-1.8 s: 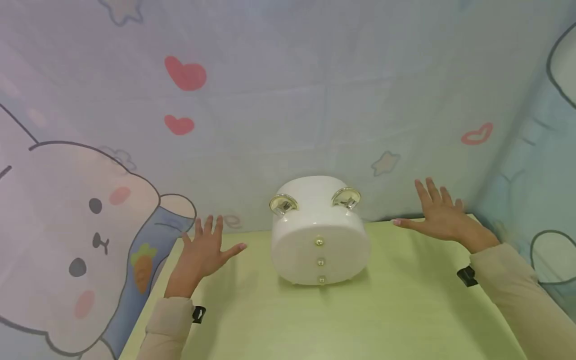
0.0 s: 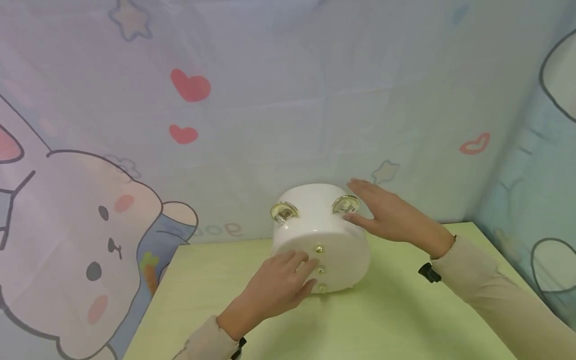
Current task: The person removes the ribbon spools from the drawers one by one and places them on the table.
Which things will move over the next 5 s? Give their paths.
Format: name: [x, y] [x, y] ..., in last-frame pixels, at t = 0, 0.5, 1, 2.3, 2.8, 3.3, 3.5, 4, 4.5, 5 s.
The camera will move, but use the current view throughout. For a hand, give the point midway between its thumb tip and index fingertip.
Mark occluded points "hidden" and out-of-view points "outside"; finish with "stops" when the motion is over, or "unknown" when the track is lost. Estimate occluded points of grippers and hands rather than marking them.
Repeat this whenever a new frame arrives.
white arched top drawer with gold knob: [320, 249] [320, 249] [321, 248] [321, 248] [321, 249] [321, 254] [321, 258] [322, 267] [325, 275] [327, 284]
left hand: [312, 267] [317, 254] [321, 254] [318, 245] [318, 246] [318, 255] [320, 259] [321, 273] [325, 288] [331, 307]
right hand: [342, 200] [332, 198] [329, 201] stops

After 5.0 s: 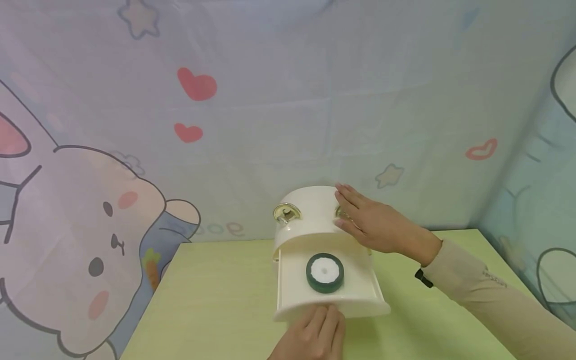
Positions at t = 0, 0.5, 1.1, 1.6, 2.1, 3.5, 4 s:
left hand: [332, 310] [330, 312] [332, 316] [324, 313] [309, 277] [321, 267] [325, 272]

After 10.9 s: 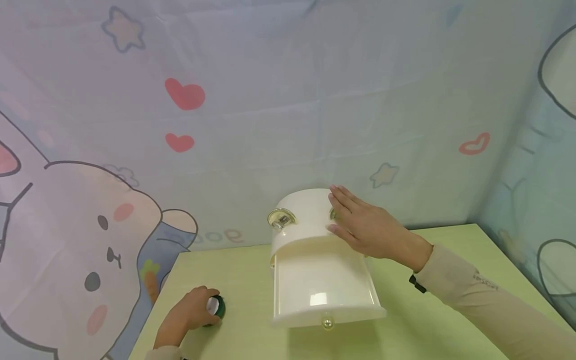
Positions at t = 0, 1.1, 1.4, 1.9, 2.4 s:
left hand: [222, 299] [220, 302] [221, 301] [228, 288] [236, 288]

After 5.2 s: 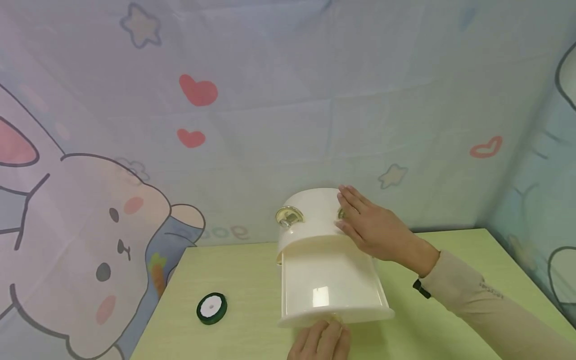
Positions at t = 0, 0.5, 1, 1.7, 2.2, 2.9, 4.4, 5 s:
white arched top drawer with gold knob: [333, 290] [334, 290] [333, 289] [329, 275] [326, 264] [325, 254] stops
left hand: [345, 332] [344, 328] [343, 320] [326, 285] [324, 268] [324, 252] [326, 262] [324, 273]

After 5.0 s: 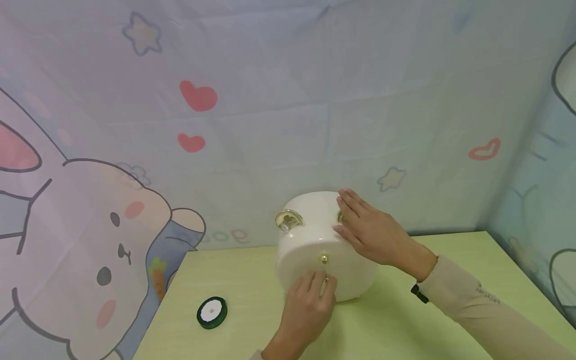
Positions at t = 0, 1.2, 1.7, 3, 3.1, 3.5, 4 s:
white rectangular middle drawer with gold knob: [327, 279] [326, 278] [326, 279] [327, 283] [327, 284] [329, 290] [331, 299]
left hand: [324, 276] [323, 272] [323, 270] [322, 281] [323, 283] [325, 293] [330, 312]

